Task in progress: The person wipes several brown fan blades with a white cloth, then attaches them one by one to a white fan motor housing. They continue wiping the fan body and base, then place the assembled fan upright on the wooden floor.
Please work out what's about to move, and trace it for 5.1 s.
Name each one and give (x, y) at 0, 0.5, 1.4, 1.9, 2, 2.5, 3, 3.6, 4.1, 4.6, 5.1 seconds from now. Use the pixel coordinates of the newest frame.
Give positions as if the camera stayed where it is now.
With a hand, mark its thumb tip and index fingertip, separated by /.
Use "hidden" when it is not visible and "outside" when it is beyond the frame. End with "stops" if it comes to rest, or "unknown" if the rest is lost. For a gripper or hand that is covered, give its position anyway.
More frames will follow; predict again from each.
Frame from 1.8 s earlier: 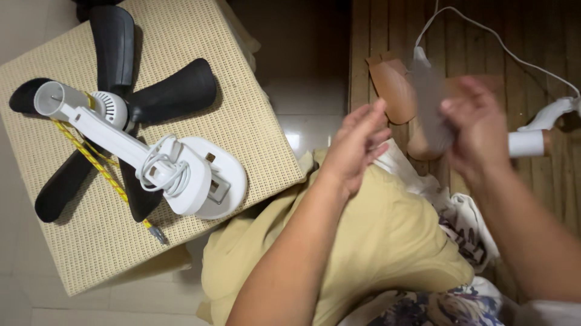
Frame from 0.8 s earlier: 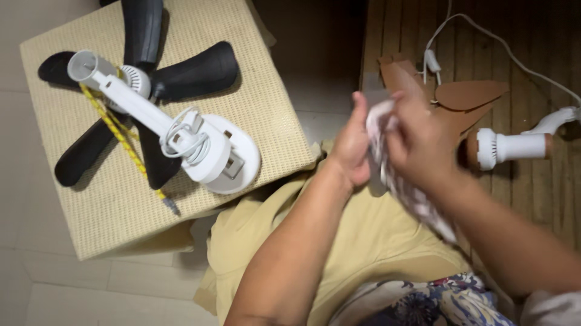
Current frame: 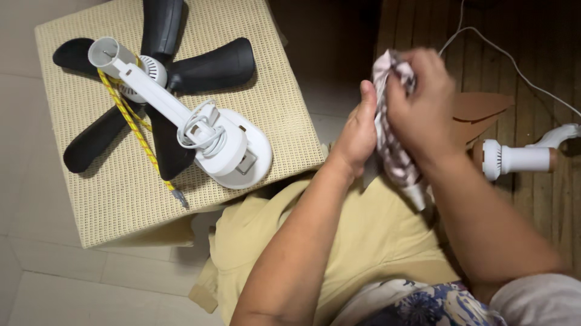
translucent gray fan blade: (373, 163) (362, 88) (332, 145) (353, 108) (333, 145) (339, 137) (343, 151) (428, 83) (417, 77) (409, 91) (409, 91)
white printed cloth: (394, 131) (387, 132) (369, 150) (366, 134) (363, 149) (374, 154) (456, 174) (467, 226) stops
brown fan blade: (479, 105) (479, 105) (479, 105) (479, 105) (479, 105) (479, 105) (479, 105) (479, 105) (479, 105) (471, 92) (422, 100)
left hand: (361, 82)/(398, 87) (358, 70)/(388, 62) (353, 79)/(379, 59) (346, 85)/(380, 73) (351, 84)/(386, 72) (360, 87)/(377, 91) (388, 88)/(377, 83) (384, 100)/(386, 96) (380, 100)/(360, 88) (385, 101)/(366, 91) (378, 91)/(411, 98)
right hand: (387, 83)/(394, 71) (395, 101)/(401, 84) (373, 101)/(375, 89) (349, 140)/(352, 129) (360, 111)/(364, 104) (343, 164)/(346, 151) (454, 139)/(464, 129) (410, 152)/(404, 141) (422, 112)/(423, 110) (445, 115)/(455, 107) (447, 140)/(443, 116)

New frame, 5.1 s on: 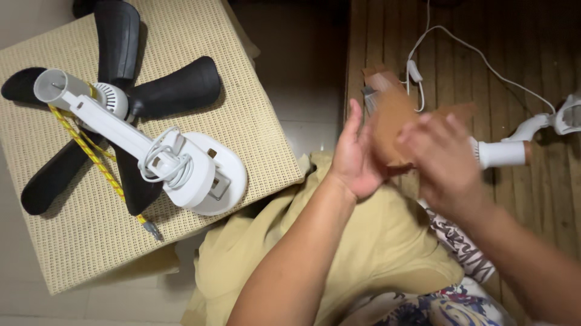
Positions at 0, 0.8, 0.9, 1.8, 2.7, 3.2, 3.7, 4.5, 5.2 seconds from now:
white printed cloth: (458, 243) (452, 170) (414, 152) (349, 170) (422, 159) (360, 154) (327, 161) (378, 91) (451, 217)
brown fan blade: (395, 127) (372, 165) (387, 149) (328, 140) (367, 148) (347, 177) (346, 152) (354, 188) (370, 164)
left hand: (354, 107)/(389, 110) (355, 109)/(396, 123) (363, 116)/(407, 129) (314, 96)/(363, 98) (364, 108)/(357, 86) (335, 112)/(366, 105) (315, 107)/(347, 85) (346, 123)/(369, 103) (358, 108)/(356, 95)
right hand: (426, 156)/(420, 133) (471, 151)/(470, 141) (423, 125)/(424, 120) (346, 167)/(346, 149) (444, 122)/(429, 116) (368, 126)/(366, 109) (336, 160)/(339, 136) (378, 87)/(380, 88) (435, 197)/(446, 188)

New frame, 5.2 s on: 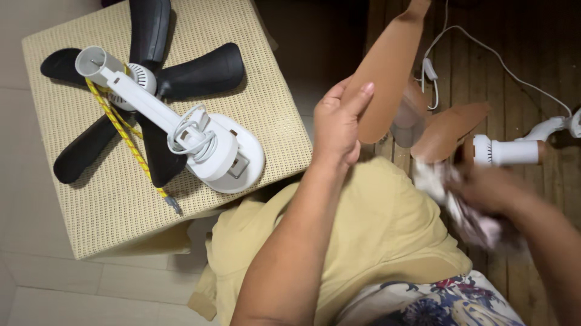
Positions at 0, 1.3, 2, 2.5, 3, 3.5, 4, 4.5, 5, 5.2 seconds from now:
white printed cloth: (458, 204) (469, 235) (469, 235) (469, 235) (473, 182) (392, 162) (353, 92) (358, 131) (409, 131) (420, 134)
brown fan blade: (386, 77) (388, 37) (404, 72) stops
brown fan blade: (449, 130) (449, 130) (468, 104) (434, 139) (390, 129) (350, 111) (323, 101) (295, 90) (339, 122) (322, 124)
left hand: (370, 87)/(369, 76) (365, 95)/(379, 102) (377, 106)/(379, 103) (397, 103)/(437, 115) (354, 97)/(409, 107) (325, 99)/(363, 88) (342, 96)/(371, 86) (326, 81)/(343, 88) (360, 105)/(350, 65) (360, 109)/(344, 68)
right hand: (444, 183)/(455, 176) (403, 76)/(420, 67) (471, 105)/(484, 97) (451, 177)/(455, 153) (489, 184)/(486, 164) (358, 176)/(350, 159) (356, 110)/(358, 98) (361, 161)/(356, 128) (426, 96)/(426, 82) (471, 82)/(472, 72)

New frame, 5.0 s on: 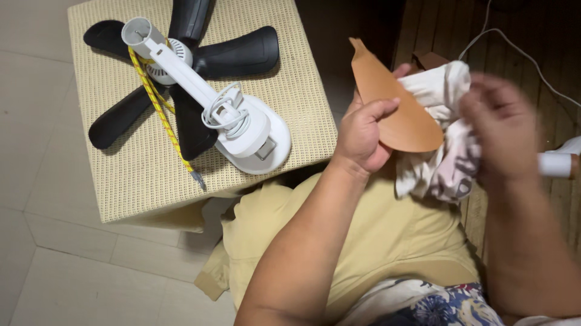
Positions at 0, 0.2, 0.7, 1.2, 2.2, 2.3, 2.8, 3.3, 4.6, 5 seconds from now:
white printed cloth: (442, 131) (455, 134) (432, 122) (408, 128) (465, 141) (472, 128) (436, 124) (484, 231) stops
brown fan blade: (393, 104) (382, 103) (383, 114) (398, 172) (443, 158) (444, 165) (424, 194) (432, 143) (457, 75) (457, 75)
brown fan blade: (492, 125) (492, 125) (492, 125) (492, 125) (492, 125) (492, 125) (492, 125) (492, 125) (478, 123) (459, 124)
left hand: (393, 102)/(387, 61) (392, 106)/(379, 65) (382, 94)/(399, 77) (394, 98)/(425, 103) (456, 148)/(439, 147) (454, 151)/(434, 151) (442, 159)/(435, 159) (428, 127)/(417, 132) (426, 131)/(415, 120) (419, 110)/(453, 124)
right hand: (463, 99)/(463, 85) (515, 87)/(516, 78) (450, 127)/(462, 88) (404, 108)/(409, 83) (473, 96)/(472, 92) (507, 86)/(489, 86) (441, 108)/(434, 102) (464, 178)/(458, 176) (465, 139)/(470, 119) (461, 170)/(457, 130)

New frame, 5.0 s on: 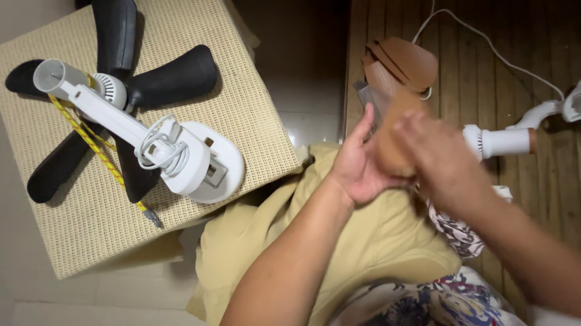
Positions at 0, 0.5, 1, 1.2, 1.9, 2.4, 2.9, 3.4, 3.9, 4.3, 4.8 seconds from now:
white printed cloth: (463, 226) (463, 209) (404, 121) (369, 125) (349, 102) (376, 167) (422, 168) (464, 168) (371, 153) (365, 175) (380, 165)
brown fan blade: (399, 131) (387, 126) (367, 128) (327, 112) (353, 188) (326, 132) (329, 145) (342, 148) (345, 192) (345, 120) (347, 194)
left hand: (370, 112)/(408, 120) (384, 143)/(388, 142) (378, 134)/(393, 124) (341, 111)/(376, 103) (332, 107)/(377, 95) (315, 98)/(357, 98) (343, 108)/(339, 63) (308, 91)/(345, 69) (356, 109)/(387, 108) (353, 107)/(380, 99) (368, 109)/(388, 96)
right hand: (423, 165)/(411, 127) (440, 213)/(439, 185) (406, 117)/(413, 95) (361, 147)/(363, 124) (350, 112)/(348, 88) (370, 186)/(374, 159) (440, 127)/(425, 121) (355, 145)/(355, 120) (368, 106)/(378, 91) (368, 143)/(375, 131) (384, 126)/(386, 111)

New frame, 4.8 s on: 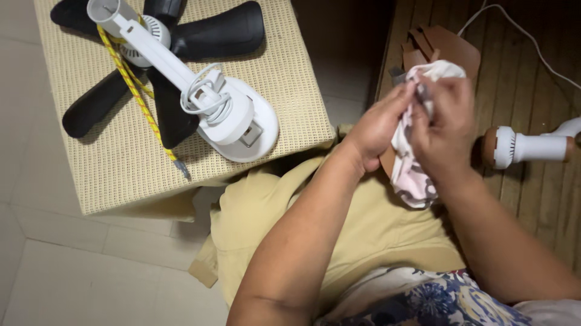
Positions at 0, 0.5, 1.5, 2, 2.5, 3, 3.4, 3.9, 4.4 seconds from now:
white printed cloth: (416, 140) (509, 85) (506, 81) (418, 80) (388, 125) (490, 97) (383, 98) (398, 97) (433, 122)
brown fan blade: (390, 154) (418, 134) (411, 111) (387, 135) (363, 68) (375, 105) (383, 113) (393, 123) (402, 132)
left hand: (410, 85)/(429, 77) (416, 93)/(447, 102) (397, 77)/(435, 82) (384, 77)/(421, 76) (368, 61)/(371, 52) (345, 49)/(374, 33) (376, 72)/(405, 66) (383, 70)/(413, 72) (414, 117)/(415, 96)
right hand: (422, 105)/(428, 89) (508, 64)/(514, 58) (474, 62)/(482, 55) (409, 89)/(419, 74) (374, 142)/(392, 112) (470, 96)/(471, 84) (388, 104)/(397, 84) (381, 106)/(398, 90) (446, 100)/(453, 102)

